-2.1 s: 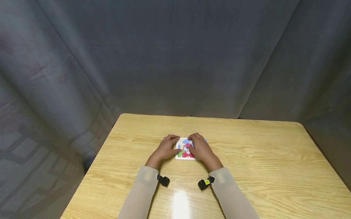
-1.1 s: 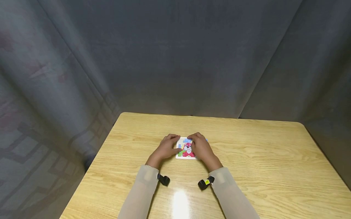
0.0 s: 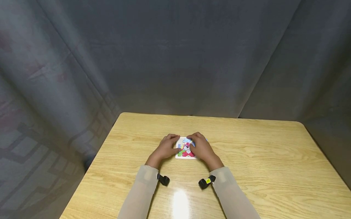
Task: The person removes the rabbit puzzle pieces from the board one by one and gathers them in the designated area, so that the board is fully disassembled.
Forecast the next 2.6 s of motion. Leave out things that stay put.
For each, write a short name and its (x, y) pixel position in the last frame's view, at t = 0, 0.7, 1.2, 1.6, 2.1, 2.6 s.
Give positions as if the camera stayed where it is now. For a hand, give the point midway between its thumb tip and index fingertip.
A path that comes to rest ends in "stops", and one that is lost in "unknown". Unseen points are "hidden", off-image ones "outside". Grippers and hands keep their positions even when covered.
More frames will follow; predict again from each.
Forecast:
blue puzzle piece with red edge: (188, 141) (187, 141) (188, 141) (188, 140) (192, 141) (208, 140)
right hand: (190, 142) (190, 142) (190, 142) (191, 142) (195, 142) (212, 141)

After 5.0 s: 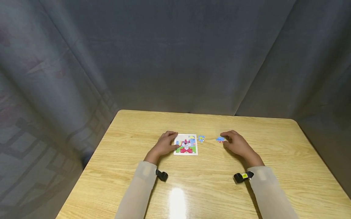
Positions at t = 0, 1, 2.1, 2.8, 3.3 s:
right hand: (226, 139) (195, 136) (194, 142) stops

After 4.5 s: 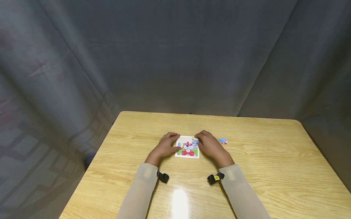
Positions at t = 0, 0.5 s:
blue puzzle piece with pale yellow patch: (195, 141) (208, 141)
right hand: (199, 140) (213, 141)

